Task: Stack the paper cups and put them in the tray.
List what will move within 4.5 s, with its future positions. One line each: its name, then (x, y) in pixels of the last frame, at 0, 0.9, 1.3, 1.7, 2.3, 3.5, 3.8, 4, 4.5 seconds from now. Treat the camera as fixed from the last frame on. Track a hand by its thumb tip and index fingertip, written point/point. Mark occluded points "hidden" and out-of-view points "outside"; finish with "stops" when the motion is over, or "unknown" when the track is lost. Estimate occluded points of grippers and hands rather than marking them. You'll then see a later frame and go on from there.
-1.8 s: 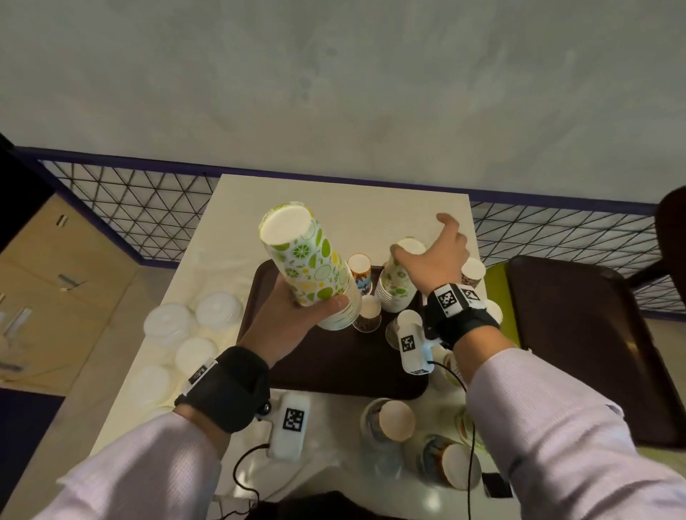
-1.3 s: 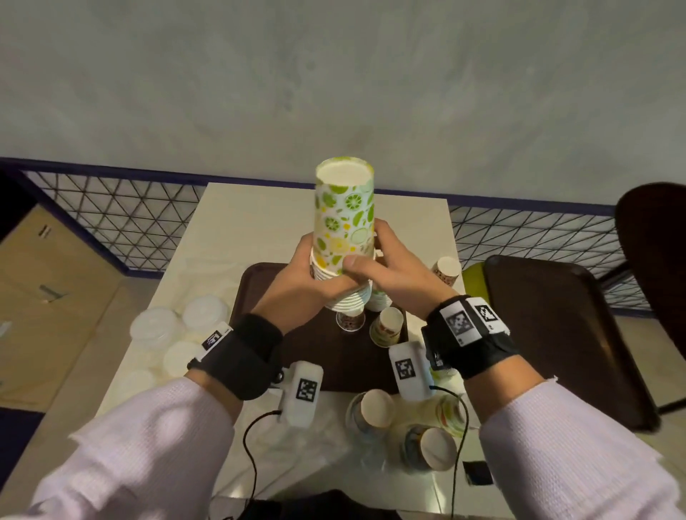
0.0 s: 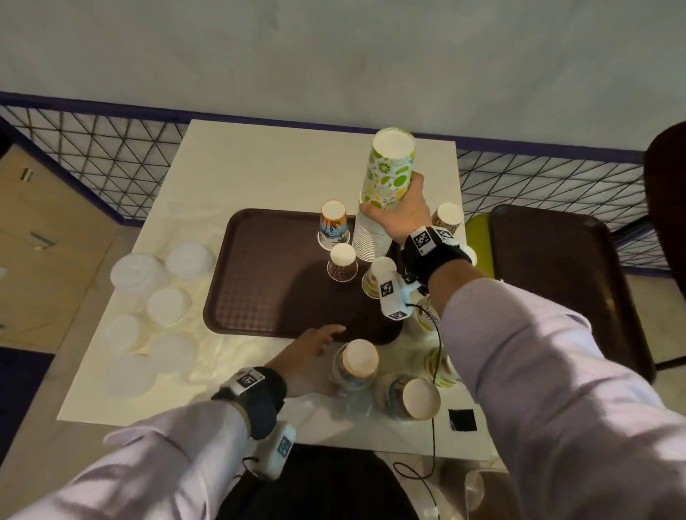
palm-tree print cup stack: (355, 365) (358, 367) (345, 354) (340, 349) (314, 324) (192, 236) (197, 230) (203, 222) (215, 165)
palm-tree print cup stack: (409, 397) (409, 397) (409, 397) (402, 396) (396, 371) (309, 182) (314, 191) (317, 204) (316, 231)
left hand: (344, 397)/(346, 327) (364, 396)/(360, 345) (355, 393)/(336, 345) (354, 393)/(341, 339) (342, 372)/(332, 331) (237, 270)/(221, 232) (237, 269)/(220, 230) (238, 261)/(224, 222) (258, 206)/(248, 171)
right hand: (363, 204)/(403, 177) (462, 401)/(466, 374) (396, 437)/(421, 384) (375, 418)/(405, 366) (376, 409)/(393, 356) (294, 203)/(326, 170) (298, 212)/(327, 187) (297, 220)/(328, 198) (314, 216)/(322, 206)

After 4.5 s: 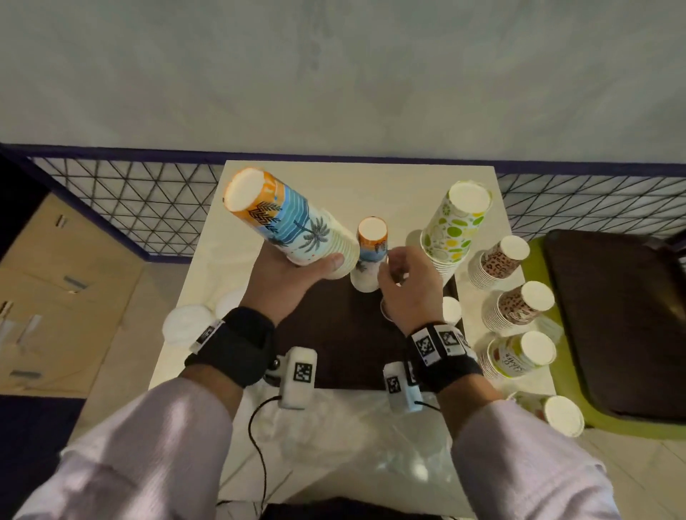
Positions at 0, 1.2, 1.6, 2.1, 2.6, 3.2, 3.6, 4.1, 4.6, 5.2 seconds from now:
palm-tree print cup stack: (289, 223) (376, 228) stops
colorful fruit-print cup stack: (552, 414) (552, 414) (552, 414) (563, 421) (569, 409) (485, 395) (476, 391) (447, 385) (404, 371) (452, 314)
white and green lettered cup stack: (518, 354) (518, 354) (518, 354) (518, 354) (518, 354) (530, 357) (522, 357) (549, 354) (485, 300) (501, 336)
left hand: (335, 262)/(320, 225) (387, 297)/(357, 277) (521, 443)/(507, 393) (554, 475)/(515, 398) (565, 452)/(542, 391) (519, 421)/(484, 387) (506, 415)/(471, 383) (478, 402)/(442, 373) (423, 378)/(406, 358) (478, 328)/(452, 298)
right hand: (383, 264)/(389, 253) (594, 369)/(596, 366) (555, 441)/(570, 379) (567, 432)/(589, 401) (559, 428)/(566, 385) (512, 375)/(534, 338) (494, 374)/(514, 336) (504, 372)/(533, 335) (451, 314)/(468, 282) (471, 351)/(487, 316)

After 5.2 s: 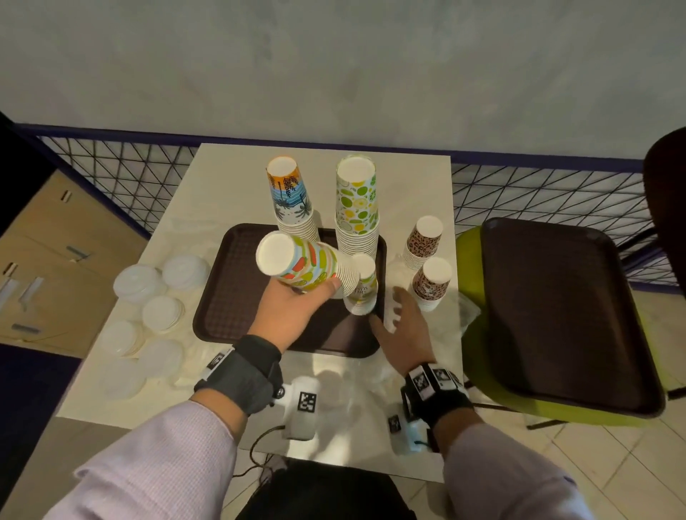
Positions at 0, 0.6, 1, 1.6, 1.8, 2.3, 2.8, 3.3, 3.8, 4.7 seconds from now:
colorful fruit-print cup stack: (304, 265) (358, 269) stops
leopard-print cup stack: (431, 282) (435, 283) (434, 281) (457, 299) (445, 308) (406, 310) (362, 300) (322, 280) (301, 235) (291, 272)
leopard-print cup stack: (423, 240) (423, 240) (423, 240) (423, 240) (423, 240) (423, 240) (424, 239) (415, 238) (458, 262) (428, 310)
left hand: (339, 283)/(323, 257) (379, 288)/(358, 263) (367, 296)/(328, 288) (410, 358)/(399, 304) (432, 356)/(415, 284) (408, 334)/(387, 291) (366, 335)/(343, 297) (330, 307)/(305, 278) (323, 257)/(292, 233) (319, 288)/(295, 269)
right hand: (370, 317)/(394, 288) (417, 302)/(450, 278) (410, 294)/(437, 272) (427, 308)/(444, 287) (413, 321)/(422, 293) (432, 289)/(425, 286) (409, 249)/(443, 232) (403, 254)/(427, 233) (430, 272)/(471, 250) (406, 330)/(427, 294)

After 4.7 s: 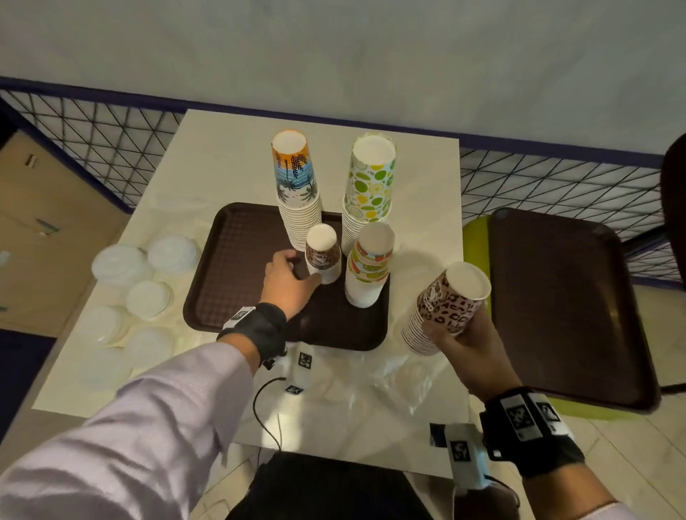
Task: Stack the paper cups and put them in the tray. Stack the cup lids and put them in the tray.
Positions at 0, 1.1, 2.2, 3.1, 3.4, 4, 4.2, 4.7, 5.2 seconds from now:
leopard-print cup stack: (446, 307) (284, 223) (318, 238) stops
stack of white cup lids: (148, 346) (148, 346) (148, 346) (148, 346) (138, 347) (140, 352) (138, 352) (117, 357) (165, 310)
left hand: (324, 277)/(297, 255) (303, 245)/(287, 206) (319, 273)/(287, 246) (84, 370)/(67, 367) (104, 365)/(84, 361) (118, 368)/(97, 365) (119, 372)/(94, 369) (110, 378)/(96, 372) (109, 352)/(107, 328)
right hand: (422, 328)/(444, 290) (326, 282)/(338, 235) (368, 341)/(365, 346) (141, 346)/(161, 322) (130, 346)/(153, 320) (139, 355)/(161, 323) (139, 356)/(161, 327) (125, 365)/(141, 333) (187, 305)/(195, 293)

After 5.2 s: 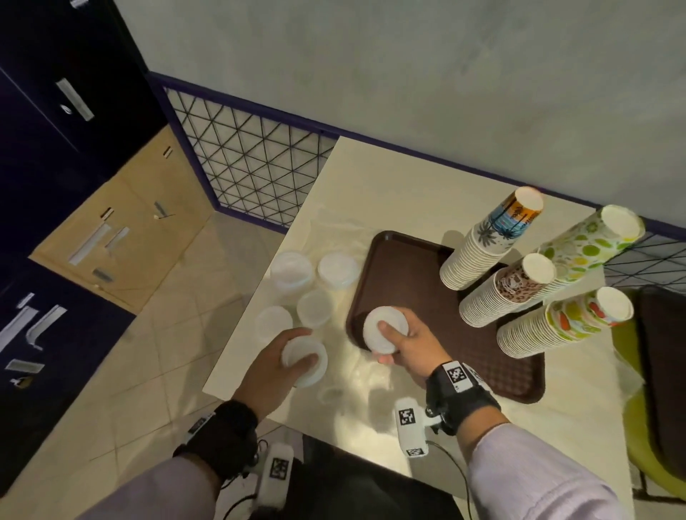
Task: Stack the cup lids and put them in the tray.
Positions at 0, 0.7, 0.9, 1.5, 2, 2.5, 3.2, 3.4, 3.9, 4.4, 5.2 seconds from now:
stack of white cup lids: (385, 329) (387, 314) (381, 314) (385, 320) (385, 320) (385, 320) hidden hidden hidden hidden hidden
stack of white cup lids: (304, 360) (337, 325) (334, 322) (338, 318) (374, 307) (376, 313) stops
left hand: (314, 357)/(310, 332) (350, 323)/(332, 299) (349, 321)/(333, 302) (352, 314)/(337, 298) (366, 299)/(369, 293) (375, 309)/(363, 310) (370, 314)/(362, 320) (371, 314)/(362, 321) (331, 300)/(329, 301) (281, 327)/(256, 311) (290, 326)/(267, 321)
right hand: (379, 325)/(381, 314) (389, 316)/(391, 303) (385, 316)/(383, 300) (387, 303)/(389, 290) (386, 298)/(381, 288) (383, 304)/(378, 297) (384, 307)/(380, 302) (384, 307)/(380, 304) (394, 292)/(391, 274) (302, 308)/(312, 296) (309, 316)/(316, 283)

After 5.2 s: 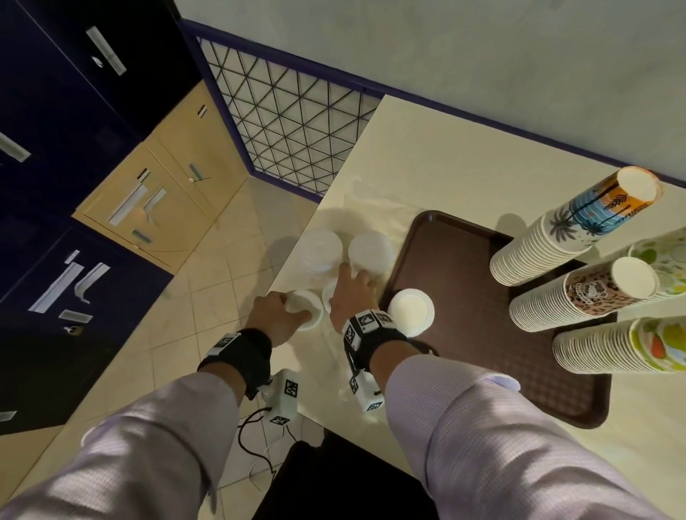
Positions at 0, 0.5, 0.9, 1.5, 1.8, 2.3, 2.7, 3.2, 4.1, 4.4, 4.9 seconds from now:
stack of white cup lids: (333, 296) (330, 300) (329, 301) (476, 343) (487, 348) (459, 338) (483, 343) (483, 343) hidden hidden hidden
stack of white cup lids: (303, 309) (302, 316) (289, 327) (324, 346) (370, 354) (400, 357) (422, 357) (466, 356) (470, 340) stops
left hand: (315, 312)/(292, 302) (308, 328)/(286, 317) (300, 330)/(281, 316) (328, 350)/(334, 319) (372, 354)/(381, 331) (406, 360)/(409, 330) (432, 362)/(415, 317) (486, 374)/(455, 329) (472, 348)/(461, 332) (466, 343)/(466, 342) (464, 342)/(463, 347)
right hand: (336, 302)/(347, 266) (326, 313)/(342, 289) (323, 308)/(338, 281) (487, 322)/(465, 311) (489, 312)/(479, 324) (454, 311)/(451, 319) (501, 317)/(484, 320) (479, 353)/(469, 344) (473, 336)/(469, 317) (473, 330)/(468, 317) (469, 325)/(464, 314)

